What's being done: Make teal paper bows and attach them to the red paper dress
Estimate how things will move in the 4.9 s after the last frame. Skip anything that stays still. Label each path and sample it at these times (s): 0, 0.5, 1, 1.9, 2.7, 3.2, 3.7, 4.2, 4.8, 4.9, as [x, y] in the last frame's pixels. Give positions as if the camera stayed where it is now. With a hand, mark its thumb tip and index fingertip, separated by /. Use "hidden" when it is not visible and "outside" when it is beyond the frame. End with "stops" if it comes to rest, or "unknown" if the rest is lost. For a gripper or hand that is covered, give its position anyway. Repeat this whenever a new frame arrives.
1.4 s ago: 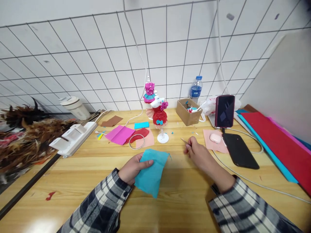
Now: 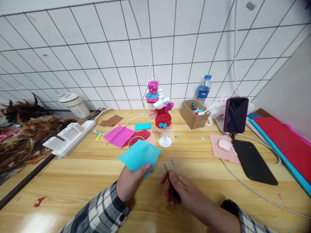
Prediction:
teal crepe paper sheet: [140, 156] [148, 162] [152, 163] [152, 164] [153, 165] [154, 167] [153, 168] [150, 168] [154, 170] [155, 170]
black thread snips: [172, 182] [169, 180] [168, 179] [169, 182] [169, 185] [169, 188] [168, 188] [166, 181] [169, 185] [169, 185]
left hand: [150, 164]/[149, 158] [159, 174]/[157, 160] [162, 178]/[162, 164] [162, 176]/[161, 169] [163, 180]/[162, 172] [165, 184]/[166, 175] [165, 184]/[165, 178] [155, 172]/[157, 167] [163, 183]/[163, 177] [163, 184]/[164, 175]
right hand: [170, 171]/[163, 185] [169, 177]/[165, 193] [169, 176]/[169, 194] [169, 175]/[169, 194] [167, 178]/[169, 196] [167, 178]/[169, 196] [166, 179]/[170, 196] [168, 177]/[169, 197] stops

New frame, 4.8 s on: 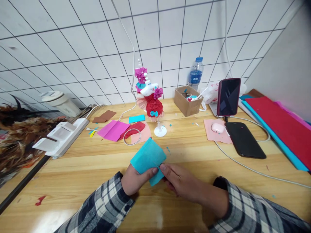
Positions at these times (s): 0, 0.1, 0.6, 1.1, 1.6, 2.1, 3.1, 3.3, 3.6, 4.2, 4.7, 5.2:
teal crepe paper sheet: [149, 158] [150, 158] [149, 158] [148, 157] [147, 156] [143, 155] [147, 156] [147, 155] [148, 155] [145, 156] [148, 155] [149, 154]
left hand: [158, 168]/[158, 163] [158, 169]/[159, 162] [149, 162]/[158, 155] [154, 164]/[155, 156] [152, 164]/[154, 157] [151, 162]/[150, 160] [156, 168]/[157, 166] [158, 169]/[159, 168] [159, 170]/[161, 166] [154, 165]/[153, 162] [159, 170]/[161, 161] [153, 163]/[154, 152]

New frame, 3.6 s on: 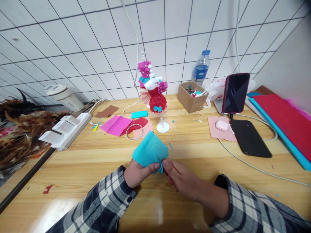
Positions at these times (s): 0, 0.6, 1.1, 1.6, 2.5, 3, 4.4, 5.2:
teal crepe paper sheet: [151, 150] [147, 150] [151, 149] [151, 149] [155, 151] [157, 154] stops
left hand: [161, 165]/[163, 161] [156, 160]/[155, 157] [162, 165]/[163, 156] [155, 157]/[157, 147] [153, 155]/[151, 136] [158, 158]/[152, 137] stops
right hand: [164, 161]/[167, 177] [164, 161]/[168, 178] [163, 162]/[164, 177] [164, 161]/[166, 177] [164, 161]/[165, 175] [164, 160]/[163, 176] [164, 159]/[155, 168] [161, 160]/[149, 160]

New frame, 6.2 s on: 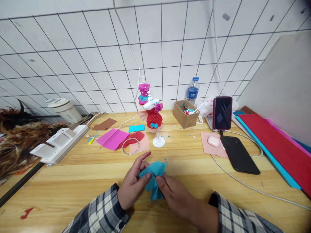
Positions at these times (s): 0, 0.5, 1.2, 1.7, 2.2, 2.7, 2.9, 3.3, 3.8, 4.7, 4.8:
teal crepe paper sheet: [154, 175] [154, 177] [156, 180] [156, 188] [132, 137] [136, 154] stops
teal crepe paper strip: hidden hidden hidden hidden [173, 157] [167, 154] [169, 166] [152, 167] [153, 180] [155, 183] [155, 182]
black thread snips: [157, 180] [157, 183] [158, 180] [158, 182] [166, 175] [180, 156] [178, 164] [175, 163] [182, 147] stops
left hand: [152, 173]/[150, 153] [152, 172]/[147, 151] [153, 173]/[148, 151] [155, 178]/[149, 152] [121, 145]/[110, 133] [140, 168]/[148, 164] [151, 163]/[151, 152] [155, 170]/[156, 173] [152, 182]/[152, 187] stops
right hand: [156, 179]/[150, 186] [157, 178]/[152, 187] [157, 177]/[155, 189] [157, 177]/[158, 192] [160, 181]/[162, 171] [179, 160]/[180, 160] [172, 169]/[173, 170] [166, 166]/[166, 153] [164, 167]/[162, 168] [162, 136]/[160, 136] [162, 137]/[161, 138]

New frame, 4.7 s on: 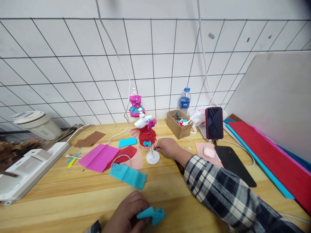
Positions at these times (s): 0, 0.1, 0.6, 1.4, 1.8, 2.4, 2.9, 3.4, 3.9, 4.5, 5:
teal crepe paper strip: [153, 214] [152, 213] [151, 203] [159, 195] [162, 200] outside [162, 220] [159, 222] [148, 203] [155, 204] [159, 201]
black thread snips: [180, 168] [180, 168] [180, 168] [180, 168] [180, 168] [180, 168] [180, 168] [180, 162] [177, 173] [172, 206] [172, 205]
left hand: [147, 217]/[149, 223] [148, 215]/[149, 222] [147, 208]/[148, 215] [153, 182]/[160, 202] [159, 209]/[155, 225] outside/[153, 181] [164, 215]/[164, 221] [159, 206]/[162, 203] [156, 204]/[156, 185] [164, 210]/[161, 183] [167, 220]/[162, 186]
right hand: [157, 149]/[155, 149] [157, 150]/[156, 151] [186, 114]/[182, 111] [168, 172]/[167, 158] [177, 202]/[164, 166] [160, 212]/[156, 203] [163, 196]/[160, 193] [177, 163]/[182, 160] [181, 175]/[178, 175] [168, 189]/[180, 215] [167, 190]/[176, 210]

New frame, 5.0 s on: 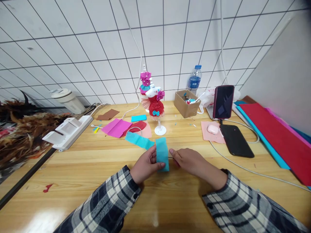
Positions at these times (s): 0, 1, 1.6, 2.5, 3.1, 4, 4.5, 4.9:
teal crepe paper strip: [162, 154] [163, 155] [164, 158] stops
left hand: [168, 165]/[166, 147] [168, 163]/[162, 142] [168, 163]/[161, 141] [168, 162]/[165, 153] [167, 161]/[163, 156] [169, 163]/[165, 158] [167, 159]/[163, 155] [167, 162]/[164, 154]

